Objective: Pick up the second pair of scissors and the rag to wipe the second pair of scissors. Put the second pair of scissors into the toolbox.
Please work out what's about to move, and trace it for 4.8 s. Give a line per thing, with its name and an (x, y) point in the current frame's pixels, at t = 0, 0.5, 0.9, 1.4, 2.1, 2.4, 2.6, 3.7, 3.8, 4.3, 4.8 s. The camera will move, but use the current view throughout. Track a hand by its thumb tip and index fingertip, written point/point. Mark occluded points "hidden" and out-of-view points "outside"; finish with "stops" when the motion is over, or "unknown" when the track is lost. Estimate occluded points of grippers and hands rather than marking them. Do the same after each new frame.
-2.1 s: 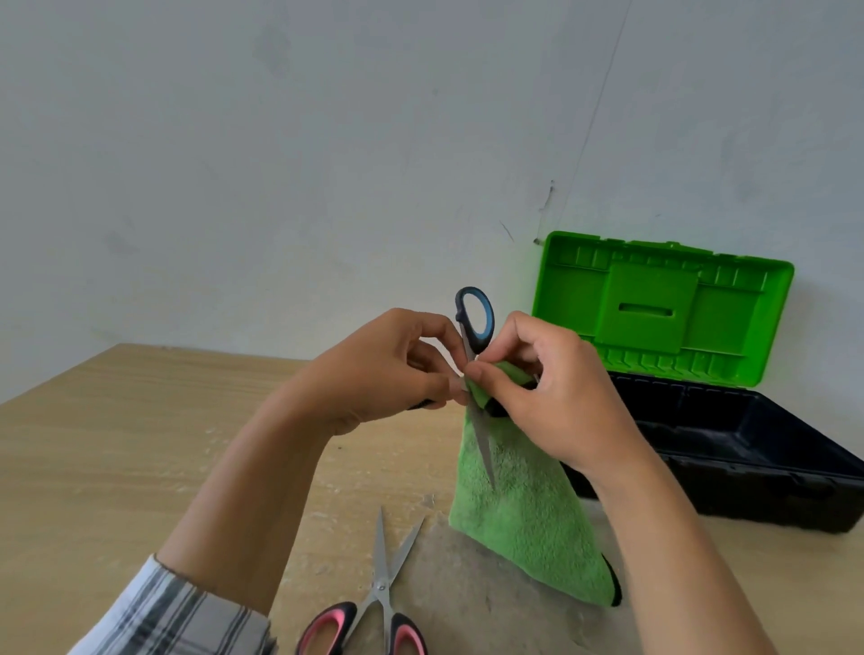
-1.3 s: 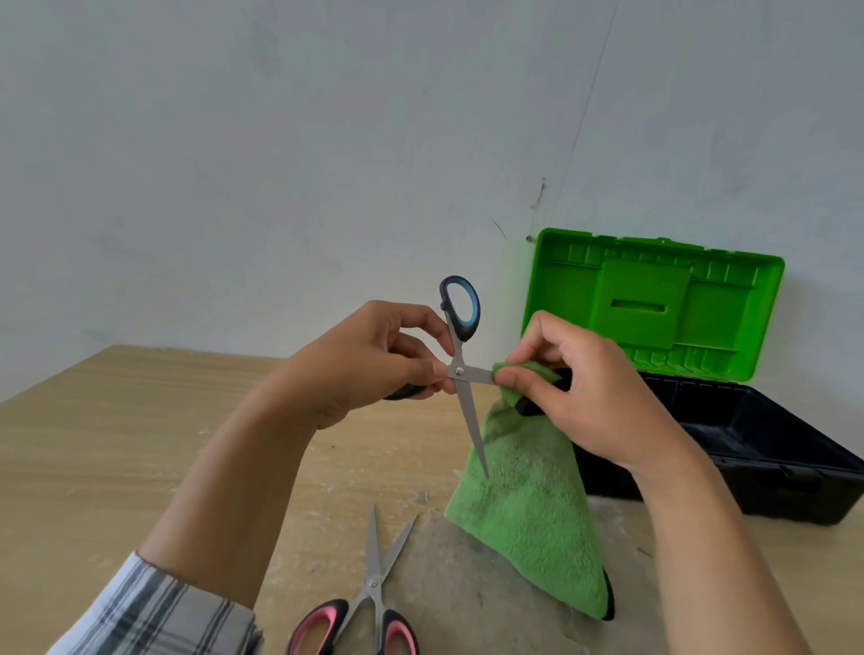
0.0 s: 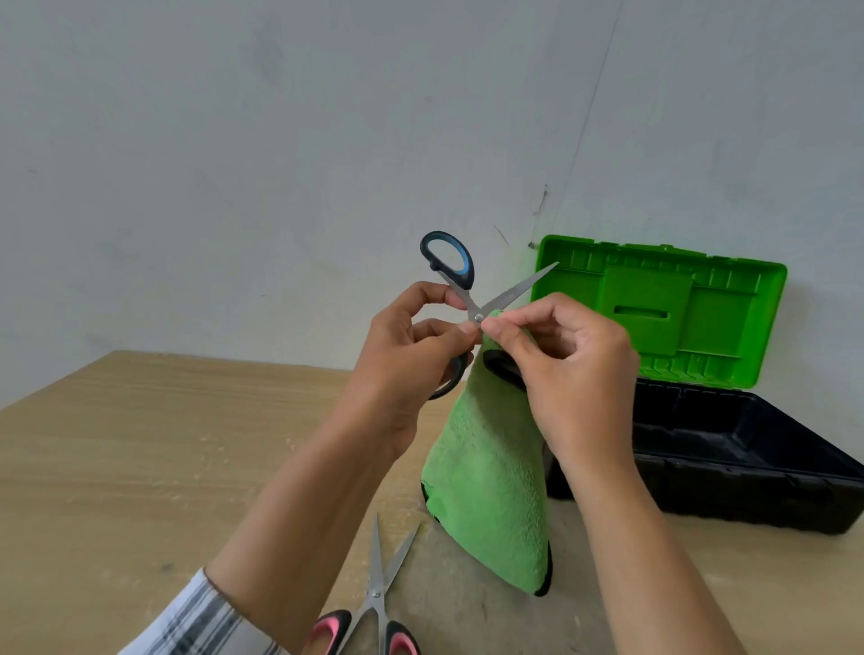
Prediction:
blue and black handled scissors: (475, 315) (486, 321) (454, 297) (462, 310) (452, 305) (469, 314) (512, 335) (642, 422) (644, 425) (643, 431) (635, 433)
green rag with black trim: (489, 470) (484, 473) (482, 479) (513, 465) (534, 478) (525, 485) (556, 508) (642, 570) (645, 573) (630, 570) (598, 563)
left hand: (476, 327)/(470, 308) (484, 333)/(486, 313) (452, 308)/(452, 285) (453, 311)/(440, 277) (388, 270)/(417, 288) (413, 295)/(458, 294) (459, 318)/(500, 317) (614, 444)/(661, 417) (610, 441)/(661, 425) (615, 425)/(658, 418) (555, 391)/(583, 382)
right hand: (491, 317)/(499, 324) (492, 327)/(516, 343) (488, 349)/(513, 356) (533, 332)/(555, 333) (579, 341)/(600, 342) (565, 355)/(584, 355) (599, 397)/(624, 392) (670, 538)/(678, 526) (673, 535)/(678, 525) (666, 533)/(671, 523) (647, 530)/(657, 521)

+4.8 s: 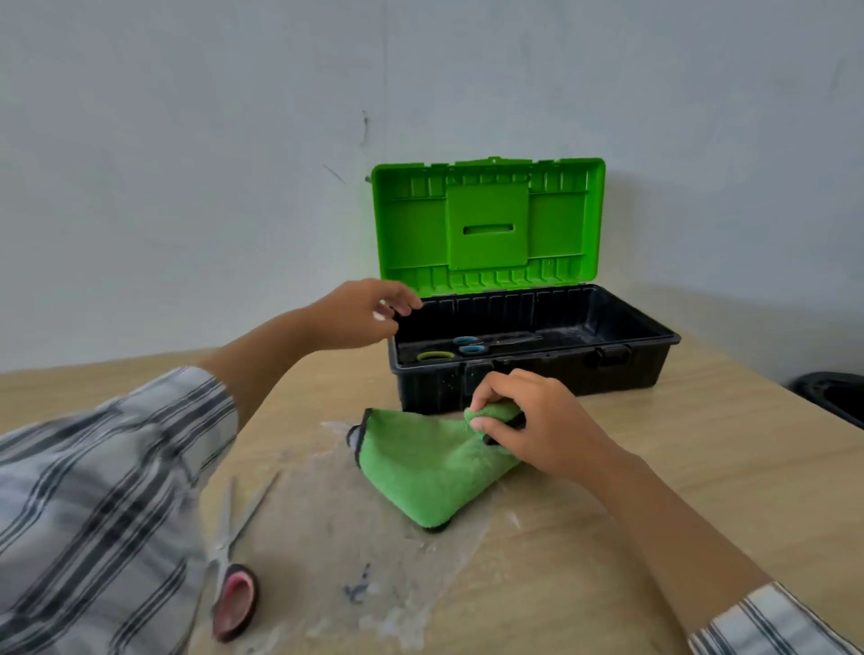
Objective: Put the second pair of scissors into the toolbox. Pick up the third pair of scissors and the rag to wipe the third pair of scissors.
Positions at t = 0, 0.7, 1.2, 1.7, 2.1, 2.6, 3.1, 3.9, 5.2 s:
pink and black handled scissors: (223, 552) (226, 546) (225, 419) (266, 347) (276, 334) (253, 285) (215, 276) (202, 277) (237, 292)
green rag with black trim: (432, 463) (363, 476) (357, 448) (316, 422) (328, 417) (315, 407) (277, 415) (314, 381) (335, 433)
left hand: (390, 322)/(418, 308) (251, 531)/(200, 528) (247, 410)/(226, 413) (287, 335)/(267, 338) (277, 363)/(280, 334) (230, 314)/(221, 297) (215, 271)/(222, 270) (195, 266)/(202, 273) (229, 280)/(235, 288)
right hand: (473, 425)/(478, 415) (283, 407)/(283, 399) (291, 327)/(303, 320) (286, 285)/(292, 283) (317, 271)/(318, 275) (327, 258)/(322, 260) (286, 273)/(287, 280) (284, 276)/(272, 262) (282, 300)/(280, 292)

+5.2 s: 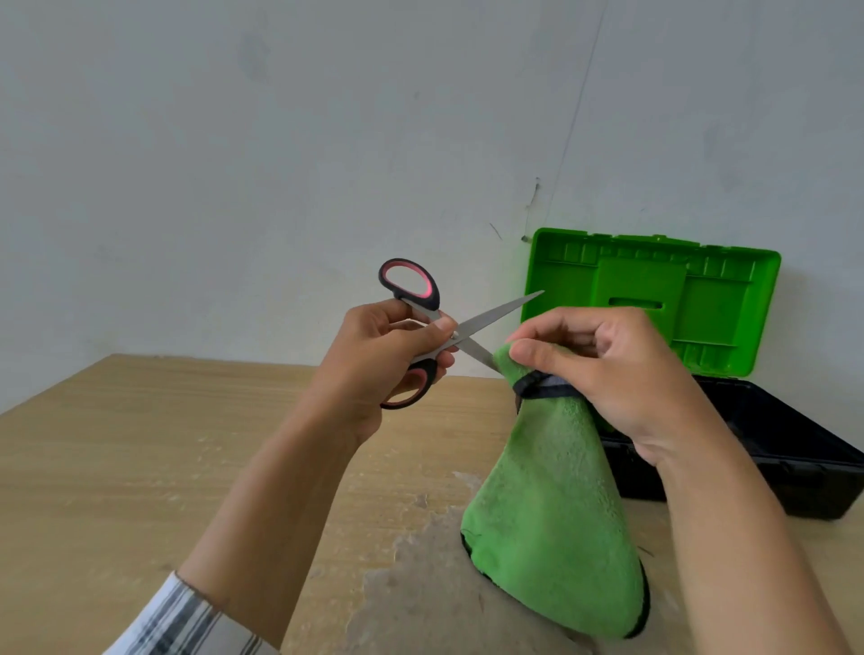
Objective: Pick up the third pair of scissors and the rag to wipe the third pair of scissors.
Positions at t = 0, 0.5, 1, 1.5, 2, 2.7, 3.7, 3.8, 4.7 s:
pink and black handled scissors: (455, 335) (455, 338) (439, 330) (465, 340) (466, 339) (457, 339) (458, 352) stops
green rag with black trim: (556, 505) (550, 510) (588, 508) (527, 492) (542, 489) (554, 504) (522, 481) (526, 481) (572, 474)
left hand: (448, 322)/(448, 329) (448, 325)/(451, 330) (430, 320)/(430, 326) (462, 330)/(460, 339) (463, 327)/(462, 337) (447, 331)/(449, 337) (451, 339)/(454, 345) (452, 339)/(454, 346) (456, 339)/(452, 357)
right hand: (511, 353)/(512, 345) (479, 355)/(490, 347) (564, 360)/(572, 353) (481, 341)/(486, 331) (478, 336)/(483, 334) (530, 372)/(541, 367) (515, 321)/(521, 316) (525, 319)/(531, 314) (546, 301)/(553, 291)

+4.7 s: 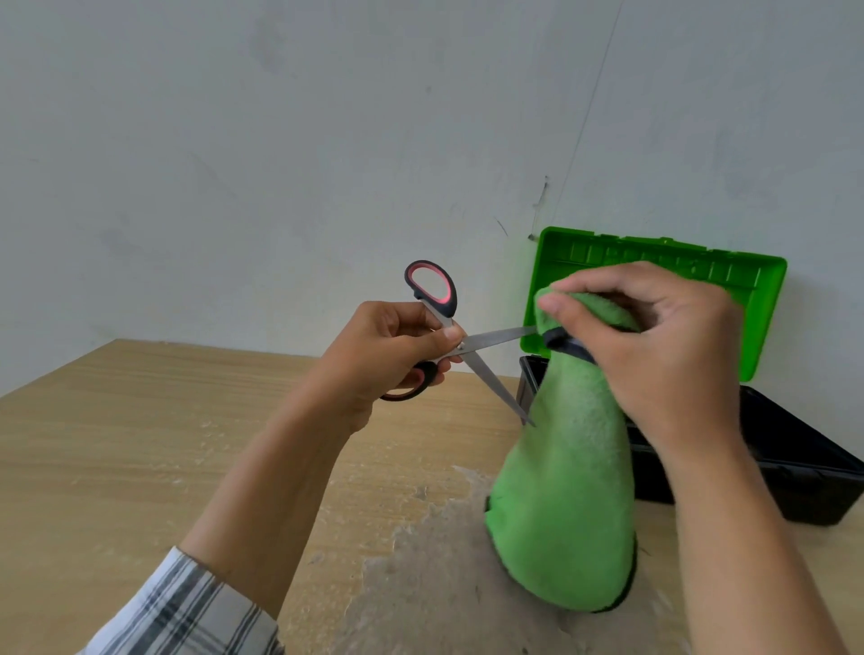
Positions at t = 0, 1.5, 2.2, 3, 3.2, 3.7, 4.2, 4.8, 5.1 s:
pink and black handled scissors: (463, 346) (458, 336) (457, 336) (457, 327) (454, 325) (422, 302) (453, 335) (479, 321) (485, 311)
green rag with black trim: (570, 466) (527, 502) (515, 488) (547, 488) (510, 492) (516, 495) (560, 466) (557, 480) (551, 496)
left hand: (459, 330)/(454, 348) (454, 323)/(463, 345) (444, 317)/(454, 335) (440, 304)/(454, 326) (444, 303)/(456, 327) (402, 283)/(421, 297) (440, 314)/(451, 337) (409, 287)/(457, 311) (402, 292)/(474, 307)
right hand: (550, 294)/(558, 285) (466, 335)/(472, 326) (477, 327)/(483, 323) (480, 323)/(487, 316) (462, 338)/(467, 328) (495, 356)/(500, 347) (549, 321)/(555, 287) (564, 320)/(561, 315) (558, 334)/(556, 334)

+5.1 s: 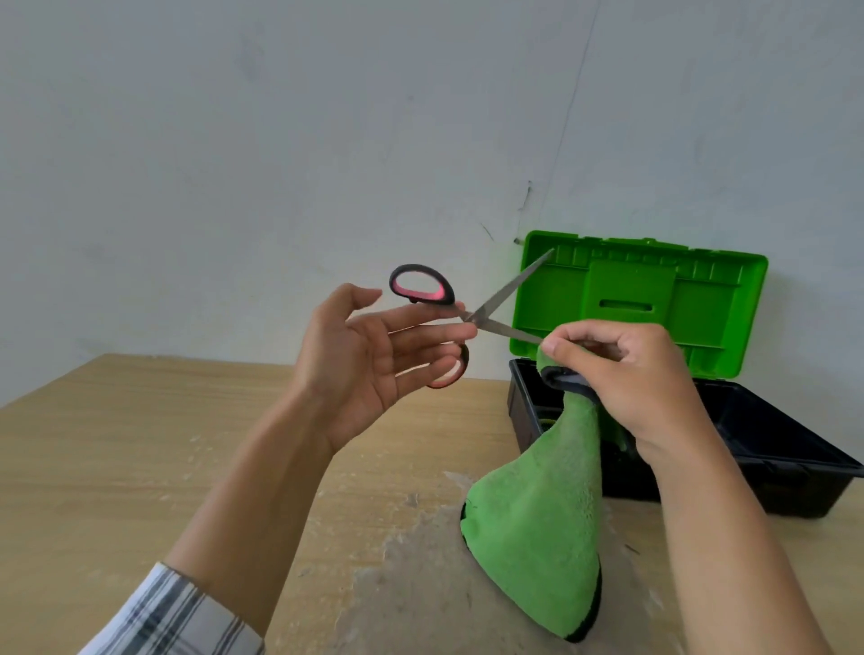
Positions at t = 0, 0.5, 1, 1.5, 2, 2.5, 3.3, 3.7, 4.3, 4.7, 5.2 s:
pink and black handled scissors: (474, 320) (440, 329) (454, 364) (457, 354) (448, 349) (446, 345) (448, 372) (446, 371) (442, 370) (444, 362) (444, 355)
green rag with black trim: (544, 502) (539, 514) (550, 458) (533, 463) (521, 468) (530, 460) (548, 498) (533, 497) (547, 505) (572, 475) (484, 492)
left hand: (391, 305)/(463, 318) (440, 331)/(437, 335) (454, 359)/(453, 363) (453, 354)/(455, 361) (438, 347)/(442, 349) (436, 344)/(443, 345) (443, 367)/(443, 378) (442, 365)/(441, 371) (433, 362)/(439, 371) (434, 354)/(443, 366) (435, 347)/(443, 359)
right hand: (546, 341)/(544, 341) (518, 362)/(521, 354) (549, 303)/(577, 312) (523, 334)/(520, 317) (490, 336)/(492, 319) (530, 320)/(528, 311) (500, 364)/(496, 356) (479, 381)/(478, 372) (528, 375)/(529, 363) (506, 348)/(507, 333) (450, 352)/(454, 340)

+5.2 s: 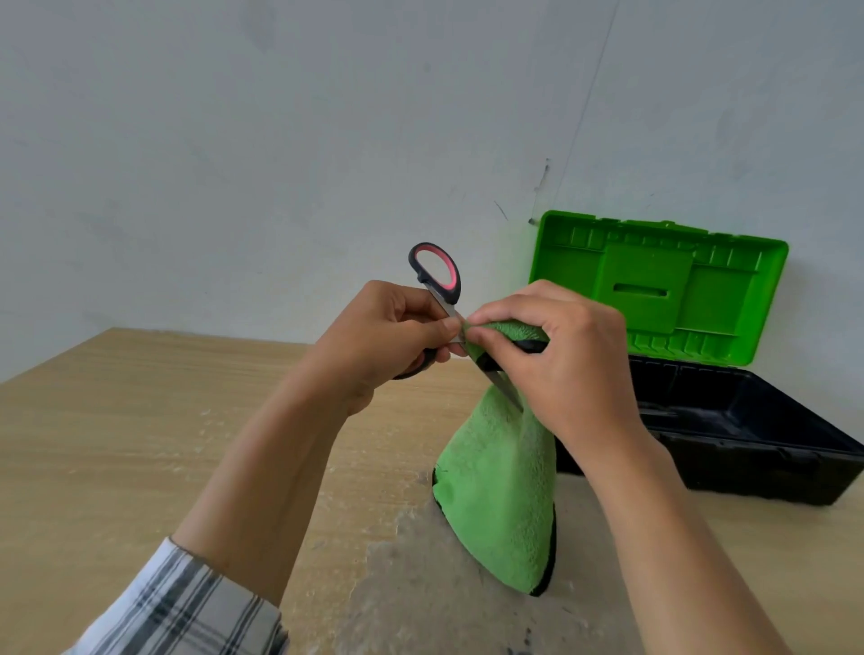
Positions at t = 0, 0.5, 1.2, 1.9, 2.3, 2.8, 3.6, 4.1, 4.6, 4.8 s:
pink and black handled scissors: (463, 332) (457, 328) (459, 292) (443, 289) (468, 292) (483, 295) (464, 294) (456, 286) (480, 298) (501, 311)
green rag with black trim: (502, 470) (520, 462) (524, 464) (530, 473) (536, 450) (503, 466) (513, 461) (549, 447) (546, 439) (565, 442)
left hand: (454, 324)/(462, 337) (445, 318)/(453, 328) (447, 290)/(454, 294) (429, 286)/(437, 285) (456, 289)/(461, 289) (475, 296)/(484, 297) (451, 288)/(458, 286) (449, 285)/(406, 255) (472, 278)/(441, 262) (469, 286)/(464, 288)
right hand: (470, 330)/(474, 317) (526, 315)/(528, 306) (505, 310)/(507, 300) (540, 326)/(539, 318) (512, 299)/(517, 289) (495, 308)/(496, 304) (536, 306)/(536, 305) (584, 293)/(587, 283) (576, 283)/(578, 272) (593, 288)/(596, 275)

